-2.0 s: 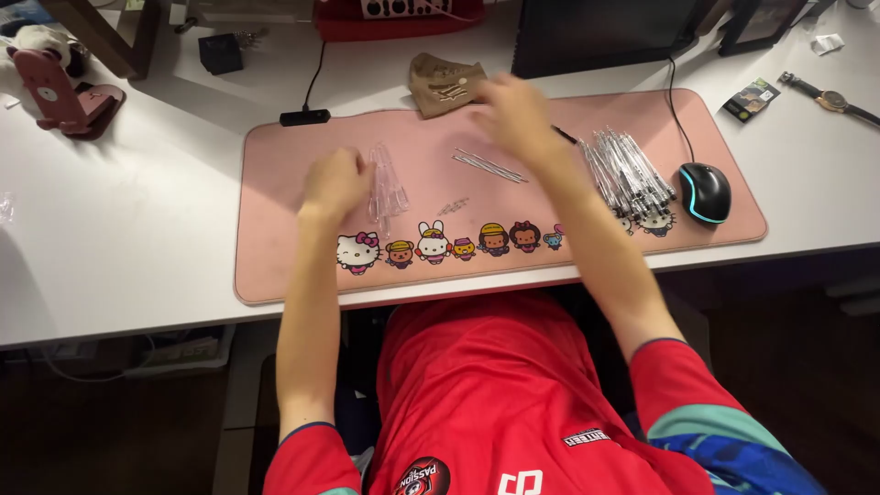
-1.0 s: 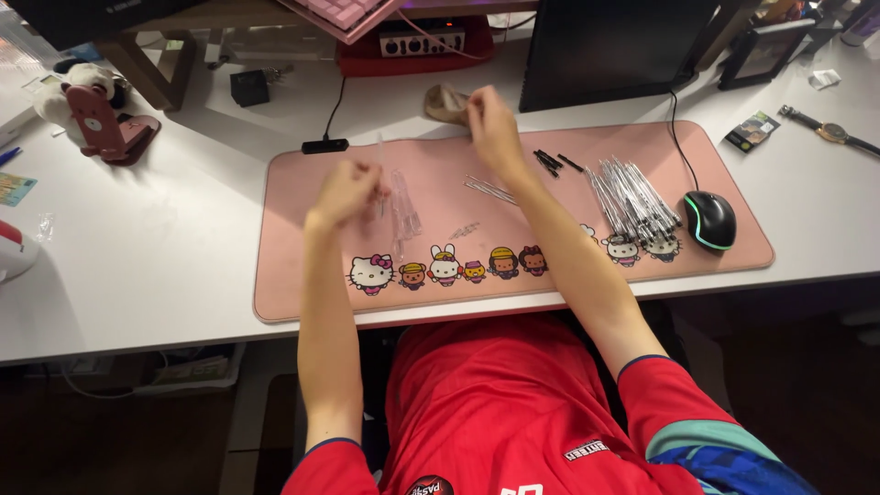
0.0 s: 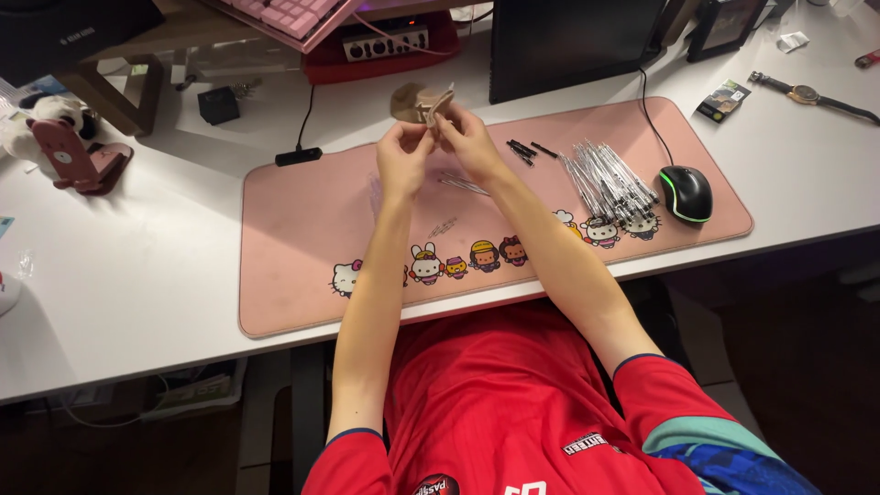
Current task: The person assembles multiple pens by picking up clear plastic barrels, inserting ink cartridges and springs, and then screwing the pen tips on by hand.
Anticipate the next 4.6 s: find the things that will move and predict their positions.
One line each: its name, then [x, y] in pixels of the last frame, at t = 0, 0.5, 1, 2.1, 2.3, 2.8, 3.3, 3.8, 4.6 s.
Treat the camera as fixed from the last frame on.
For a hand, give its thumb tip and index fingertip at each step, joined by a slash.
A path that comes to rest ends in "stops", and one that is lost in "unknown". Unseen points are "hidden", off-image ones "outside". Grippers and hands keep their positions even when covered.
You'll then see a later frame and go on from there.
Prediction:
brown cloth: [426, 106] [436, 104] [428, 105] [443, 109] [444, 107] [444, 107] [447, 109] [441, 112] [434, 110]
clear pen barrel: [432, 117] [444, 125] [451, 112] [464, 129] [458, 128] [451, 128] [431, 119] [421, 106] [439, 131]
left hand: [437, 129]/[430, 125] [439, 133]/[435, 135] [442, 133]/[435, 135] [456, 143]/[453, 154] [449, 134]/[442, 149] [447, 135]/[444, 148] [437, 120]/[436, 113] [414, 119]/[432, 119] [441, 135]/[445, 141]
right hand: [433, 115]/[427, 112] [455, 92]/[449, 98] [442, 91]/[437, 97] [489, 87]/[469, 95] [490, 86]/[474, 90] [484, 88]/[469, 99] [472, 91]/[458, 92] [454, 100]/[441, 101] [456, 98]/[445, 90]

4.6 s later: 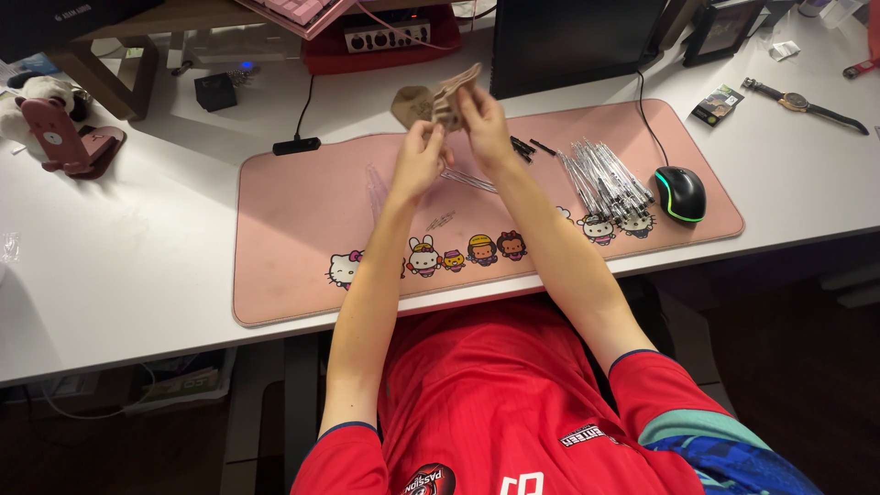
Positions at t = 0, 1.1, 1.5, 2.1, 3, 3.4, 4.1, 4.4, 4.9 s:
clear pen barrel: [440, 124] [456, 120] [451, 115] [452, 115] [450, 113] [450, 112] [441, 105] [421, 93] [396, 87]
left hand: [442, 127]/[446, 134] [454, 131]/[459, 147] [440, 132]/[440, 141] [442, 133]/[441, 141] [432, 124]/[434, 139] [445, 125]/[445, 143] [425, 118]/[426, 121] [396, 103]/[394, 104] [374, 98]/[374, 101]
right hand: [458, 91]/[447, 83] [477, 82]/[462, 92] [480, 78]/[462, 82] [486, 77]/[468, 82] [486, 79]/[470, 78] [466, 86]/[455, 96] [477, 83]/[461, 88] [461, 87]/[455, 86] [439, 116]/[438, 101]

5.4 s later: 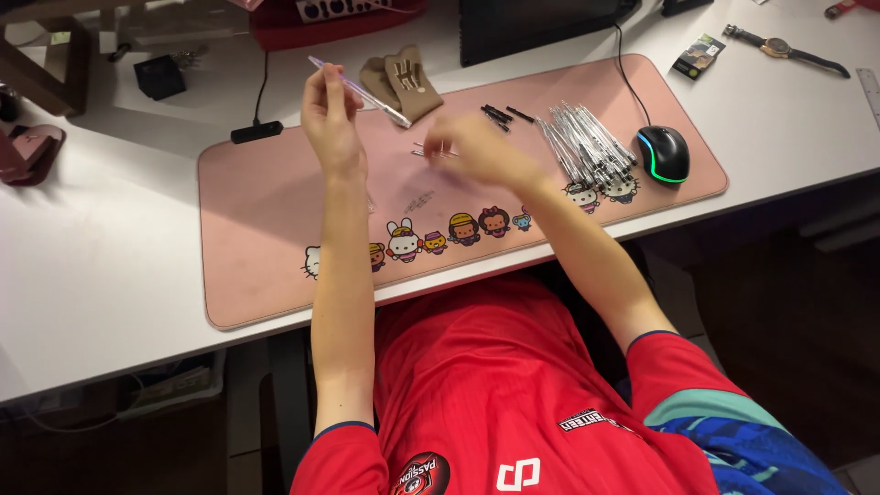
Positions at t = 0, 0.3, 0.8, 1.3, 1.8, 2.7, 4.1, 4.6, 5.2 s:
clear pen barrel: [359, 92] [362, 93] [362, 93] [390, 111] [395, 88] [404, 79] [444, 87] [433, 114] [398, 117]
left hand: [329, 70]/[342, 74] [334, 72]/[347, 75] [332, 73]/[345, 74] [371, 83]/[378, 80] [363, 83]/[363, 89] [366, 82]/[365, 86] [427, 114]/[423, 113] [432, 114]/[429, 114] [404, 126]/[398, 121]
right hand: [433, 161]/[430, 160] [429, 182]/[433, 186] [429, 169]/[434, 171] [450, 82]/[423, 70] [456, 68]/[454, 71] [450, 69]/[448, 72] [470, 56]/[458, 43] [445, 71]/[451, 66] [438, 146]/[442, 138]

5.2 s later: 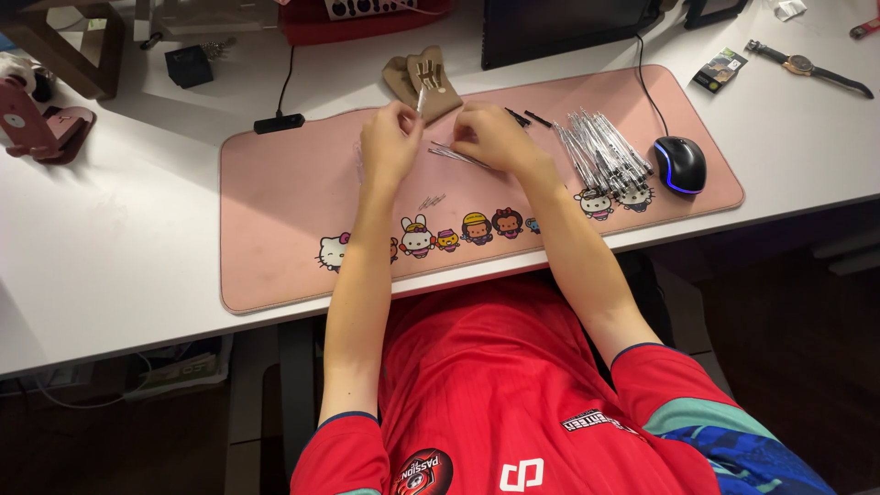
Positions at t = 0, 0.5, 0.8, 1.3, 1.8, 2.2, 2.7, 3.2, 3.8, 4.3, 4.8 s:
brown cloth: [424, 84] [424, 84] [424, 84] [424, 84] [410, 88] [389, 60] [405, 70] [408, 60] [397, 64] [412, 63] [420, 68]
clear pen barrel: [415, 117] [418, 133] [424, 134] [422, 155] stops
thin ink refill: [458, 153] [455, 141] [457, 97] [449, 80] [363, 69] [351, 50] [383, 50] [397, 64] [417, 60] [425, 84] [431, 89]
left hand: [421, 125]/[415, 120] [423, 144]/[416, 137] [426, 141]/[421, 141] [434, 105]/[436, 113] [365, 96]/[370, 100] [357, 84]/[363, 86] [387, 80]/[390, 84] [401, 83]/[404, 93] [412, 92]/[418, 94] [420, 103]/[421, 104] [423, 103]/[425, 101]
right hand: [454, 147]/[458, 139] [459, 140]/[467, 132] [465, 100]/[469, 100] [450, 73]/[456, 75] [413, 69]/[410, 34] [398, 43]/[411, 28] [431, 78]/[449, 71] [435, 65]/[445, 62] [417, 80]/[413, 63] [429, 58]/[427, 51] [441, 61]/[437, 60]

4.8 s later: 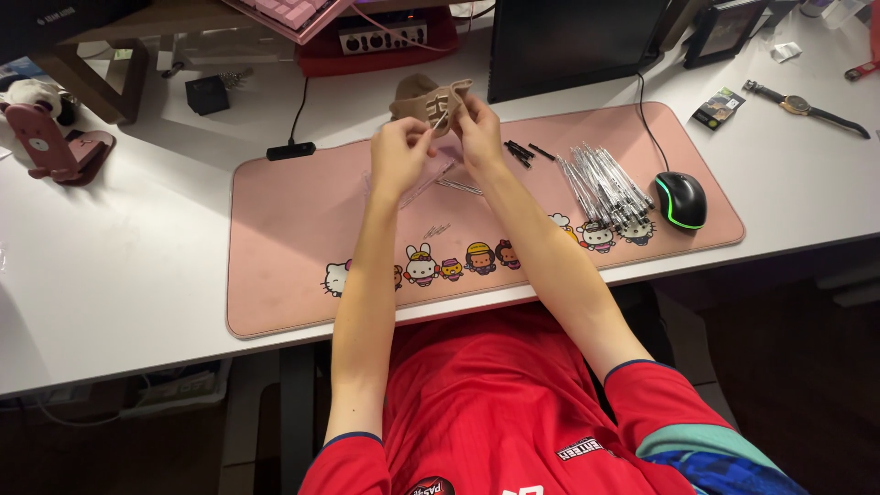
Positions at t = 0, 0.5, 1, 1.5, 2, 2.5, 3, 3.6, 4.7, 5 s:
thin ink refill: [440, 121] [421, 105] [395, 98] [427, 101] [432, 117] [439, 101] [439, 102] [441, 112] [442, 120] [444, 119]
left hand: [432, 134]/[434, 133] [417, 104]/[415, 97] [393, 95]/[401, 93] [427, 110]/[426, 122] [431, 128]/[429, 125] [436, 128]/[433, 125] [436, 127]/[433, 125] [440, 133]/[437, 129] [438, 137]/[437, 139] [441, 136]/[438, 139]
right hand: [451, 95]/[447, 93] [446, 95]/[445, 89] [451, 95]/[444, 84] [426, 104]/[420, 100] [436, 101]/[429, 93] [438, 102]/[430, 104] [437, 101]/[434, 97] [440, 96]/[437, 94] [448, 92]/[441, 93] [456, 87]/[451, 99]

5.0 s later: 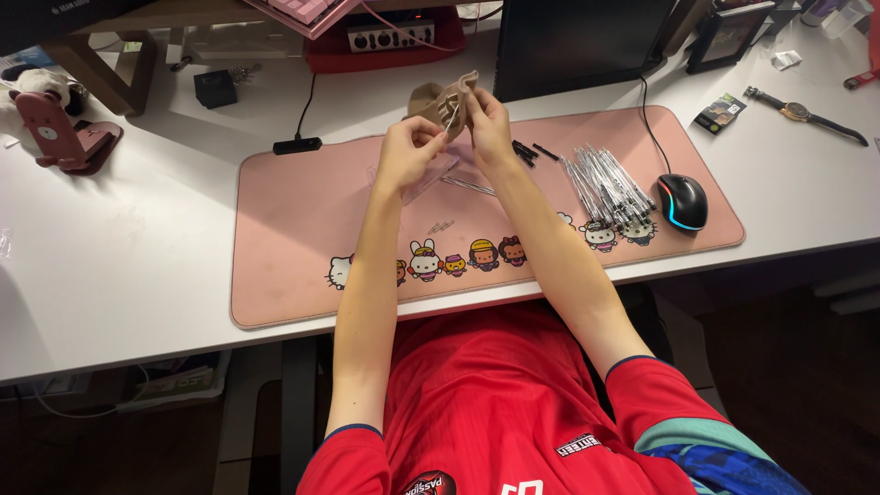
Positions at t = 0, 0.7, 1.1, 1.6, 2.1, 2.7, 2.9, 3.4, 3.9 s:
thin ink refill: [451, 118] [455, 122] [459, 119] [456, 125] [406, 100] [416, 110] [419, 113] [432, 119] [418, 103]
left hand: [447, 135]/[444, 138] [451, 142]/[448, 131] [452, 132]/[469, 134] [462, 132]/[469, 124] [400, 92]/[412, 92] [437, 110]/[418, 107] [437, 113]/[421, 109] [441, 122]/[437, 121] [418, 109]/[415, 112]
right hand: [463, 87]/[457, 98] [464, 90]/[459, 98] [469, 89]/[462, 93] [472, 90]/[464, 97] [458, 88]/[448, 89] [441, 99]/[431, 100] [440, 102]/[432, 105] [450, 94]/[442, 97] [457, 61]/[460, 68]

